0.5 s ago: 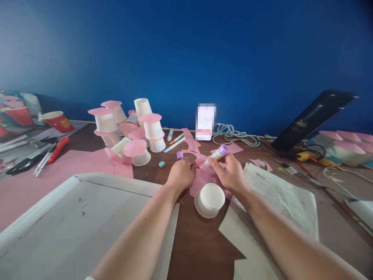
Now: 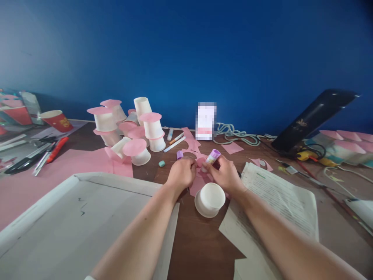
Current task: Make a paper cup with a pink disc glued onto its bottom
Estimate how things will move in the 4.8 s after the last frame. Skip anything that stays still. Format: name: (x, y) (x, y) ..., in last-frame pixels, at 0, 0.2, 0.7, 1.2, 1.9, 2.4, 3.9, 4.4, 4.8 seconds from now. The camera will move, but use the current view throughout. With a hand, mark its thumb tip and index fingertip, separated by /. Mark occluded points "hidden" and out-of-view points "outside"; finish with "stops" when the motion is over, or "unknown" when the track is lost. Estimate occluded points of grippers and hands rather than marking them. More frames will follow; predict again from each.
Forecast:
purple and white glue stick: (212, 159) (214, 156) (217, 154) (210, 158) (209, 160) (210, 161) (227, 151) (234, 151) (227, 157)
pink paper disc: (200, 161) (200, 161) (201, 161) (200, 161) (199, 162) (200, 161) (201, 162) (199, 151) (200, 152)
left hand: (195, 164)/(196, 168) (195, 163)/(196, 168) (195, 164)/(196, 168) (195, 164)/(197, 168) (196, 164)/(197, 169) (195, 164)/(196, 168) (195, 163)/(196, 168) (195, 158)/(197, 160) (196, 160)/(196, 163)
right hand: (204, 162)/(209, 162) (207, 159)/(209, 158) (210, 156)/(212, 155) (202, 162)/(207, 160) (202, 165)/(205, 161) (204, 167)/(208, 165) (224, 149)/(224, 147) (232, 144)/(229, 151) (223, 151)/(226, 153)

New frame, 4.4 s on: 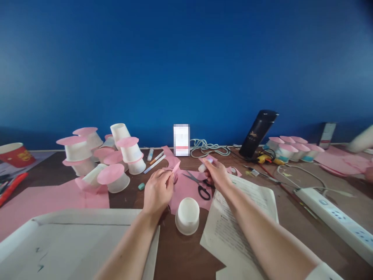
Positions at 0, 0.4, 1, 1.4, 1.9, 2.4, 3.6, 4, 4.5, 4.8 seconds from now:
purple and white glue stick: (206, 164) (203, 170) hidden hidden hidden (170, 163) stops
pink paper disc: (175, 168) (177, 169) (183, 166) (186, 165) (181, 168) (181, 169) (181, 171) stops
left hand: (172, 176)/(175, 177) (173, 177)/(174, 180) (176, 178)/(178, 176) (173, 176)/(172, 162) (173, 173)/(175, 178) (175, 175)/(177, 179) (177, 176)/(176, 183) (178, 177)/(177, 184) (181, 179)/(178, 184) (179, 178)/(175, 186)
right hand: (203, 158)/(204, 164) (198, 165)/(202, 166) (194, 163)/(196, 168) (190, 168)/(194, 175) (185, 171)/(189, 177) (185, 172)/(187, 178) (183, 175)/(185, 178) stops

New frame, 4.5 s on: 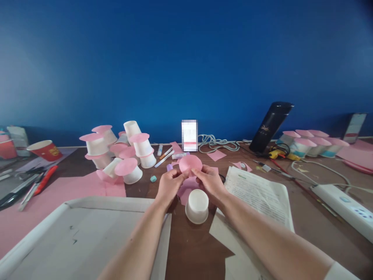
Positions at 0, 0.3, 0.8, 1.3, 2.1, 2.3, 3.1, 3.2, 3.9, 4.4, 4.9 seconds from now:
pink paper disc: (190, 166) (189, 166) (192, 168) (191, 168) (192, 169) (193, 168) (191, 166) (193, 168) (191, 169) (187, 170) (198, 177)
left hand: (190, 172)/(187, 177) (189, 171)/(185, 179) (190, 175)/(186, 181) (191, 175)/(187, 181) (192, 176)/(189, 182) (193, 177)/(190, 182) (191, 176)/(189, 181) (192, 176)/(190, 182) (190, 173)/(185, 181) (184, 175)/(181, 183) (177, 156)/(177, 155)
right hand: (192, 168)/(195, 172) (192, 169)/(194, 174) (194, 167)/(195, 172) (193, 167)/(195, 173) (190, 169)/(191, 174) (191, 170)/(190, 171) (190, 170)/(191, 175) (191, 169)/(191, 174) (190, 169)/(189, 171) (203, 160)/(201, 161) (208, 158)/(206, 157)

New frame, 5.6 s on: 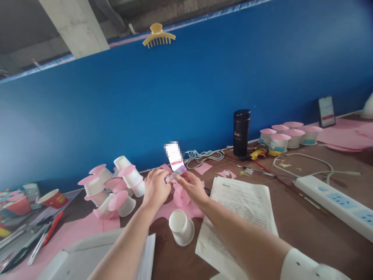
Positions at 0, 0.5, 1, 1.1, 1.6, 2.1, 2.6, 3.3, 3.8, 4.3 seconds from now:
purple and white glue stick: (176, 173) (187, 168) (189, 170) (189, 169) (178, 183) (178, 184) (171, 188) (168, 190) stops
white paper cup: (181, 226) (175, 214) (170, 204) (169, 206) (174, 208) stops
right hand: (178, 177)/(176, 176) (185, 165)/(183, 169) (187, 165)/(184, 173) (187, 166)/(185, 174) (174, 186)/(176, 187) (173, 188)/(177, 189) (167, 197)/(171, 194) (164, 198)/(167, 196) (165, 197)/(170, 196) (164, 200)/(169, 197)

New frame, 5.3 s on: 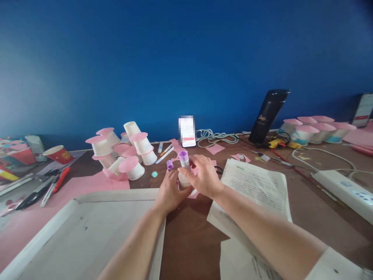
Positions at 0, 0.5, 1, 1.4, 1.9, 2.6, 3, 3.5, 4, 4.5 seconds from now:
right hand: (181, 167)/(186, 165) (186, 164)/(190, 162) (180, 169)/(185, 171) (177, 174)/(177, 169) (178, 168)/(181, 166) (178, 168)/(179, 166) (180, 167)/(180, 166) (178, 170)/(179, 169) (181, 166)/(182, 164) (183, 166)/(184, 164)

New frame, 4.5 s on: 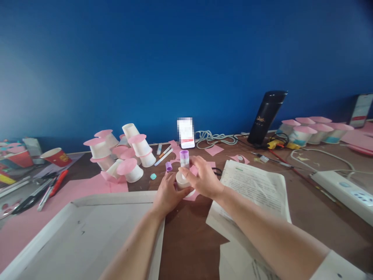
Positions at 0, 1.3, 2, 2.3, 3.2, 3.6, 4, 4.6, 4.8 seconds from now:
purple and white glue stick: (185, 161) (193, 159) (192, 157) (189, 157) (180, 161) (179, 161) (178, 163) (187, 161) (180, 167)
right hand: (181, 168)/(183, 166) (195, 156)/(187, 157) (190, 159)/(186, 154) (188, 159)/(182, 156) (179, 166)/(175, 163) (177, 166)/(176, 164) (176, 168)/(176, 168) (185, 164)/(179, 162) (179, 175)/(177, 173)

